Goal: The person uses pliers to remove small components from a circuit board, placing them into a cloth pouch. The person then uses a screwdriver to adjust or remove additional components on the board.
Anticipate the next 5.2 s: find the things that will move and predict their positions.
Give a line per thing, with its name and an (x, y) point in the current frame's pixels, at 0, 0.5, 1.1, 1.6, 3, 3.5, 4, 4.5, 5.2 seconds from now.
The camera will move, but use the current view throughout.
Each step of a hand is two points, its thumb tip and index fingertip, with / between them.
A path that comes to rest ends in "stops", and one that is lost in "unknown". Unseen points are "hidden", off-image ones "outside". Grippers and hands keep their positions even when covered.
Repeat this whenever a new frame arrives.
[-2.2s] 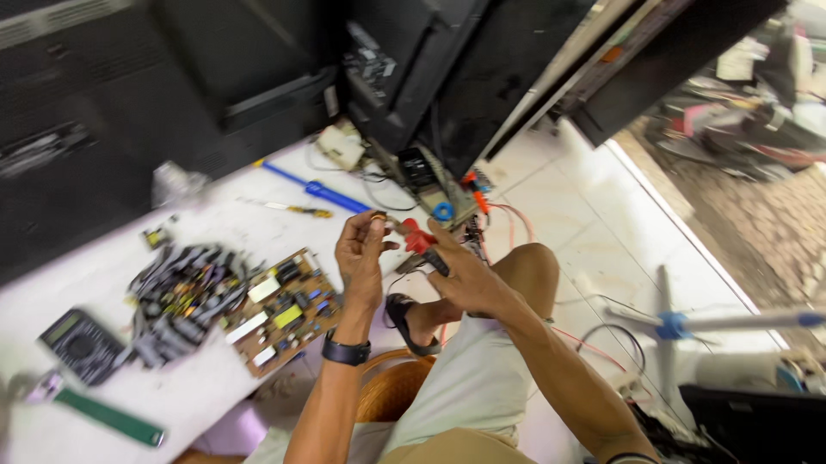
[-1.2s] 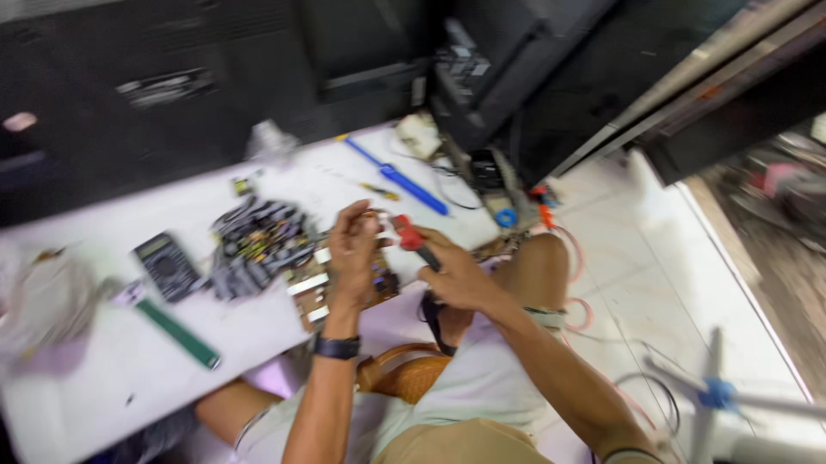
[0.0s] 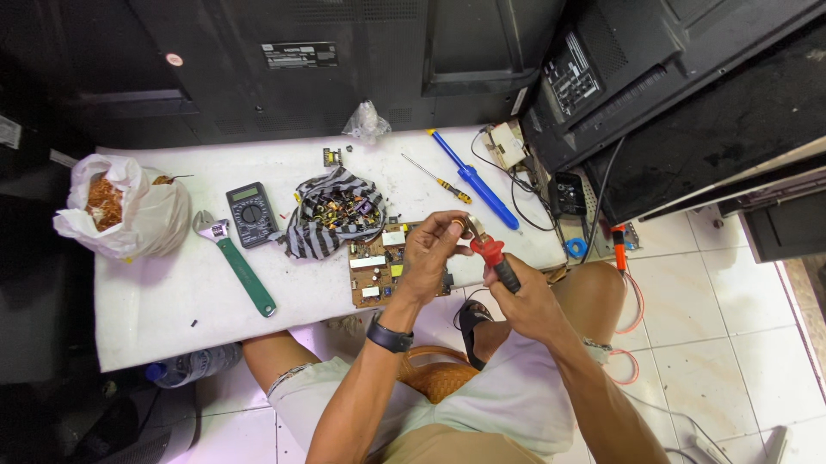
red and black cutting pliers: (490, 251) (475, 249) (481, 253) (483, 257) (486, 248) (485, 251) (492, 246) (516, 217) (526, 217)
small copper-wound ring coil: (458, 223) (433, 215) (452, 225) (456, 225) (459, 222) (460, 224) (454, 222) (471, 228) (484, 233)
left hand: (459, 224)/(466, 210) (426, 219)/(435, 209) (453, 226)/(456, 220) (450, 225)/(460, 216) (459, 225)/(462, 216) (456, 224)/(461, 217) (447, 221)/(455, 213) (467, 229)/(460, 223) (477, 240)/(473, 237)
right hand: (494, 285)/(489, 285) (477, 285)/(463, 262) (487, 287)/(478, 280) (487, 302)/(487, 295) (487, 282)/(474, 262) (487, 290)/(484, 288) (485, 289)/(473, 272) (488, 242)/(490, 226) (494, 238)/(493, 223)

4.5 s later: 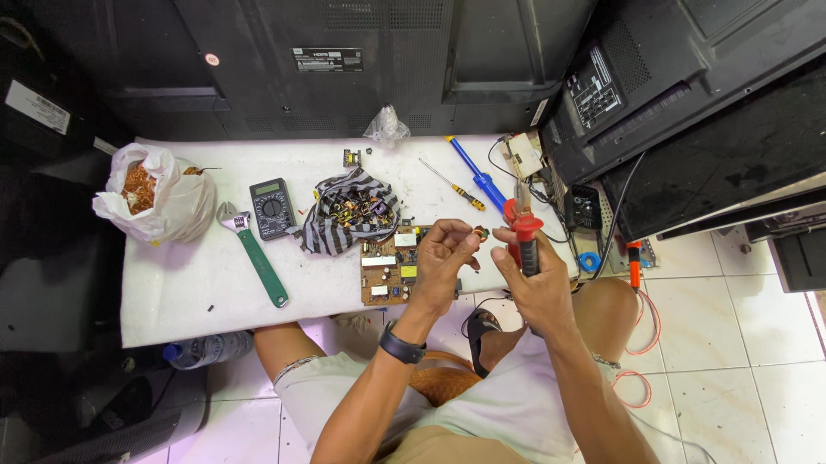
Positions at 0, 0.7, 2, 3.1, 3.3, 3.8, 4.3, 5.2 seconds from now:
red and black cutting pliers: (524, 224) (535, 227) (521, 254) (508, 277) (508, 278) (504, 274) (513, 268) (510, 267)
left hand: (475, 234)/(470, 228) (484, 245)/(481, 242) (472, 244)/(476, 223) (477, 248)/(474, 234) (476, 246)/(476, 234) (461, 234)/(469, 214) (474, 241)/(477, 215) (479, 251)/(481, 233)
right hand: (494, 247)/(497, 232) (501, 244)/(501, 230) (516, 264)/(513, 253) (514, 311)/(498, 299) (511, 307)/(506, 310) (502, 308)/(494, 299) (524, 302)/(516, 279) (519, 304)/(514, 297)

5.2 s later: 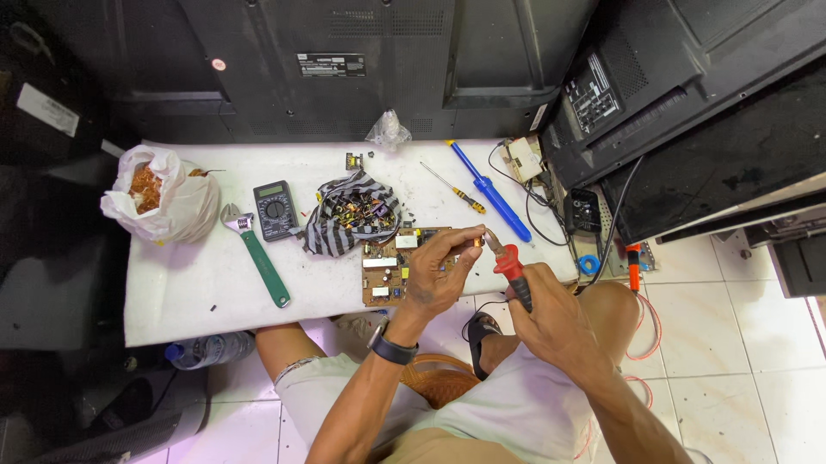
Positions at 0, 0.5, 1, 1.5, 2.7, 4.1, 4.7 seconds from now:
red and black cutting pliers: (508, 264) (495, 243) (485, 255) (485, 255) (485, 255) (485, 255) (473, 228)
yellow and black screwdriver: (457, 192) (457, 192) (456, 191) (484, 178) (584, 256) (466, 217) (460, 214)
small copper-wound ring coil: (476, 242) (464, 247) (471, 240) (435, 221) (504, 225) (414, 233) (368, 227)
left hand: (478, 249)/(480, 231) (470, 255)/(467, 237) (466, 242)/(480, 233) (435, 227)/(436, 208) (492, 227)/(499, 212) (407, 236)/(410, 225) (356, 234)/(357, 221)
right hand: (518, 302)/(513, 295) (495, 276)/(493, 259) (458, 216)/(466, 194) (478, 190)/(483, 186) (540, 280)/(532, 244) (465, 228)/(467, 215) (484, 236)/(498, 222)

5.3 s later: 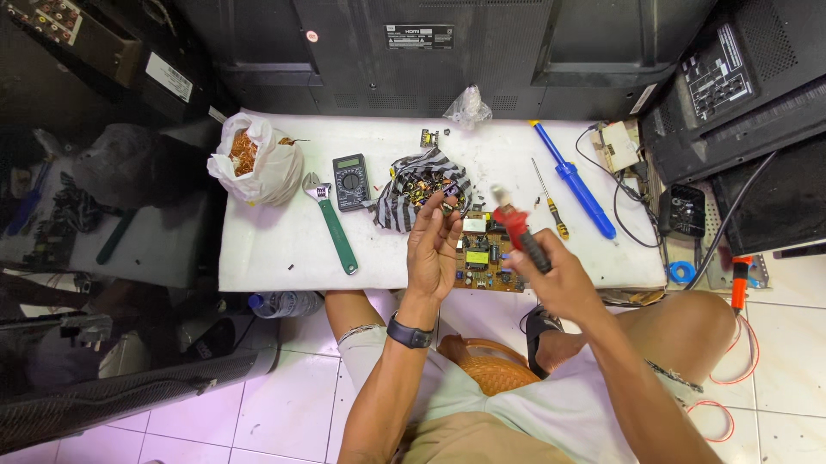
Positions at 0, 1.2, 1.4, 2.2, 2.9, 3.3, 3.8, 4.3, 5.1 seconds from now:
red and black cutting pliers: (515, 226) (488, 251) (487, 248) (494, 243) (500, 240) (501, 245) (500, 253) (503, 257) (495, 256)
small copper-wound ring coil: (448, 208) (454, 221) (451, 216) (453, 216) (461, 215) (464, 217) (467, 225) (470, 229) (468, 221)
left hand: (437, 215)/(438, 195) (450, 226)/(446, 215) (446, 218)/(447, 204) (442, 216)/(448, 201) (454, 219)/(458, 204) (462, 222)/(459, 202) (470, 232)/(464, 213) (471, 232)/(466, 214) (462, 221)/(467, 210)
right hand: (509, 256)/(520, 257) (508, 298)/(508, 279) (503, 293)/(503, 281) (505, 287)/(497, 260) (512, 282)/(506, 256) (502, 288)/(499, 259) (511, 302)/(506, 278) (519, 307)/(516, 293) (506, 294)/(502, 282)

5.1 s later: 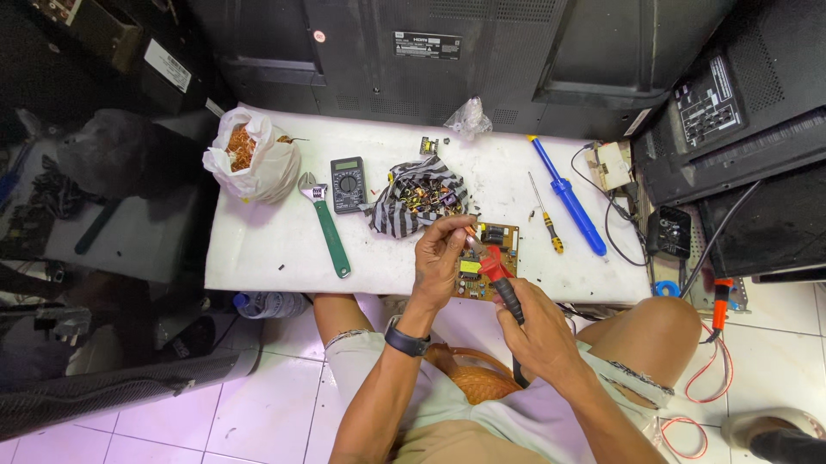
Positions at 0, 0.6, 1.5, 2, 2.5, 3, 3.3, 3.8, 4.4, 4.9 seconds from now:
red and black cutting pliers: (493, 267) (505, 264) (514, 259) (557, 228) (553, 224) (566, 218) stops
yellow and black screwdriver: (546, 217) (546, 217) (546, 217) (546, 217) (546, 217) (546, 217) (546, 217) (537, 217) (496, 244) (494, 234)
left hand: (462, 230)/(467, 220) (465, 229)/(468, 219) (475, 241)/(475, 219) (466, 236)/(465, 221) (474, 243)/(476, 234) (477, 246)/(473, 246) (475, 244)/(471, 235) (473, 243)/(467, 230) stops
right hand: (502, 305)/(498, 293) (510, 301)/(508, 283) (515, 306)/(521, 279) (550, 260)/(559, 248) (544, 250)/(560, 232) (559, 238)/(571, 220) (541, 238)/(555, 224) (550, 240)/(557, 233) (531, 277)/(526, 260) (523, 274)/(515, 262)

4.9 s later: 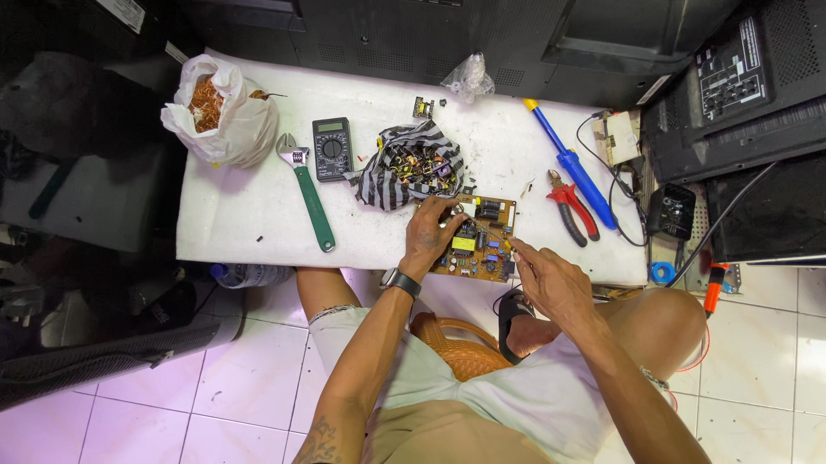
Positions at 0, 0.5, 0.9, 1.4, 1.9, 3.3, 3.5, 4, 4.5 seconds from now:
red and black cutting pliers: (565, 198) (565, 198) (566, 197) (568, 220) (550, 233) (535, 238) stops
yellow and black screwdriver: (505, 241) (524, 212) (580, 223) stops
small copper-wound ring coil: (458, 210) (457, 209) (466, 212) (507, 198) (509, 198) (513, 216) (510, 215) (508, 215) (503, 213)
left hand: (463, 218)/(456, 204) (463, 214)/(460, 200) (473, 217)/(466, 204) (511, 205)/(502, 184) (501, 200)/(501, 185) (509, 218)/(514, 202) (507, 218)/(510, 203) stops
right hand: (520, 258)/(512, 244) (522, 232)/(527, 213) (553, 226)/(572, 211) (549, 242)/(565, 250) (540, 248)/(542, 250) (535, 275)/(524, 246) (533, 276)/(524, 252) (524, 275)/(521, 264) (523, 275)/(528, 230)

